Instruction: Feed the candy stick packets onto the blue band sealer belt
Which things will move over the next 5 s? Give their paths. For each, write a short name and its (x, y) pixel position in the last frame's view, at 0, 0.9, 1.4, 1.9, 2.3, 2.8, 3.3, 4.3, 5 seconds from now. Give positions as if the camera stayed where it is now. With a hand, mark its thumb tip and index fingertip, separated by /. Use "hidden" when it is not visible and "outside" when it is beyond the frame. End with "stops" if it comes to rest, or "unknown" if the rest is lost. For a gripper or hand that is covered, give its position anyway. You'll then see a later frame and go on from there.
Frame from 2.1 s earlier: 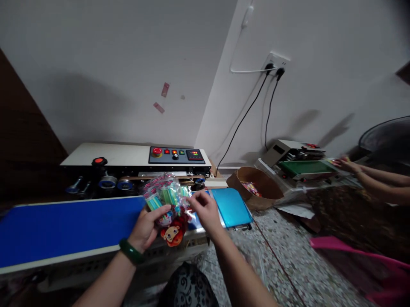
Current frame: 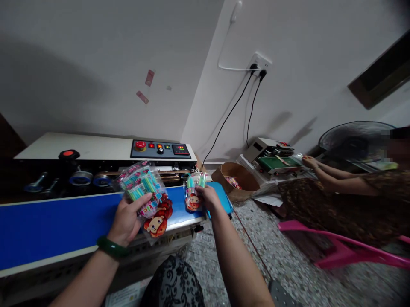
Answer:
bunch of candy stick packets: (146, 194) (154, 204) (151, 200) (152, 198) (153, 200) (151, 199) (159, 202) (157, 206) (156, 203)
candy stick packet: (194, 192) (87, 206) (87, 206) hidden hidden hidden hidden hidden hidden
blue candy stick packet: hidden hidden hidden hidden (179, 192) (199, 198) hidden hidden hidden
blue candy stick packet: hidden hidden hidden hidden hidden hidden hidden (181, 198) (101, 209)
left hand: (154, 192)/(147, 181) (159, 202)/(159, 189) (158, 199)/(153, 185) (156, 199)/(154, 185) (159, 198)/(156, 186) (158, 198)/(155, 185) (164, 201)/(162, 189) stops
right hand: (195, 187)/(199, 188) (171, 193)/(166, 191) (196, 187)/(194, 185) (191, 179)/(194, 182) (183, 190)/(180, 189) (198, 192)/(201, 190) (180, 190)/(178, 188) (189, 182)/(191, 183) (200, 190)/(202, 187)

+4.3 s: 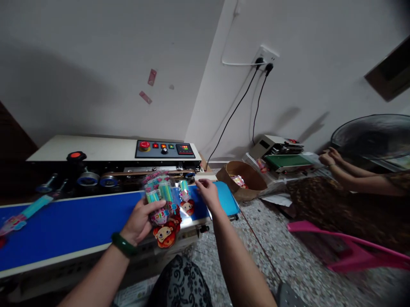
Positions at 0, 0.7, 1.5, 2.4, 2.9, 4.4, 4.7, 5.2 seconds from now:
bunch of candy stick packets: (161, 206) (160, 203) (164, 203) (166, 203) (170, 205) (178, 223) stops
blue candy stick packet: (186, 198) (107, 209) hidden hidden hidden hidden hidden hidden
left hand: (167, 200)/(166, 189) (168, 201)/(164, 190) (172, 200)/(169, 188) (170, 197)/(167, 187) (173, 198)/(170, 186) (186, 219)/(188, 205) (185, 220)/(189, 208) (183, 222)/(187, 211)
right hand: (194, 182)/(195, 183) (205, 190)/(207, 187) (174, 203)/(181, 194) (203, 188)/(205, 188) (189, 187)/(184, 183) (206, 187)/(205, 188) (203, 187)/(202, 187) (202, 189)/(202, 185)

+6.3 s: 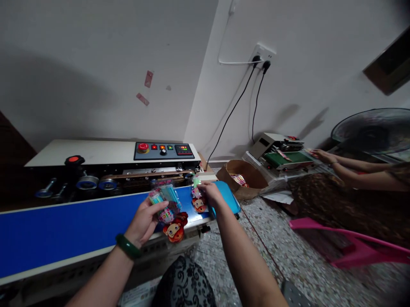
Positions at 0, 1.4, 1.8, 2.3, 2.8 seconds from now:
bunch of candy stick packets: (168, 210) (169, 211) (167, 217) (167, 216) (165, 221)
green candy stick packet: (198, 194) outside hidden hidden hidden
green candy stick packet: hidden (172, 196) (180, 206) (192, 201) (181, 198)
right hand: (197, 185)/(199, 186) (189, 185)/(189, 183) (184, 190)/(185, 191) (193, 195)/(194, 191) (187, 188)/(190, 184)

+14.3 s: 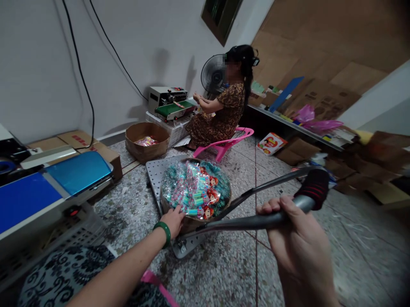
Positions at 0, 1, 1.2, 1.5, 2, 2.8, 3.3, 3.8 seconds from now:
metal platform trolley: (183, 213) (196, 217) stops
round cardboard box of candy packets: (195, 193) (203, 197) stops
bunch of candy stick packets: hidden hidden hidden hidden (207, 188) (209, 190) (226, 192) (262, 224)
left hand: (181, 224)/(186, 216) (177, 255)/(185, 233) (156, 262)/(164, 242) (149, 259)/(155, 243) (149, 257)/(152, 243) (149, 258)/(153, 245) (159, 233)/(162, 224) (196, 225)/(196, 221)
right hand: (282, 198)/(286, 201) (210, 209)/(212, 180) unknown

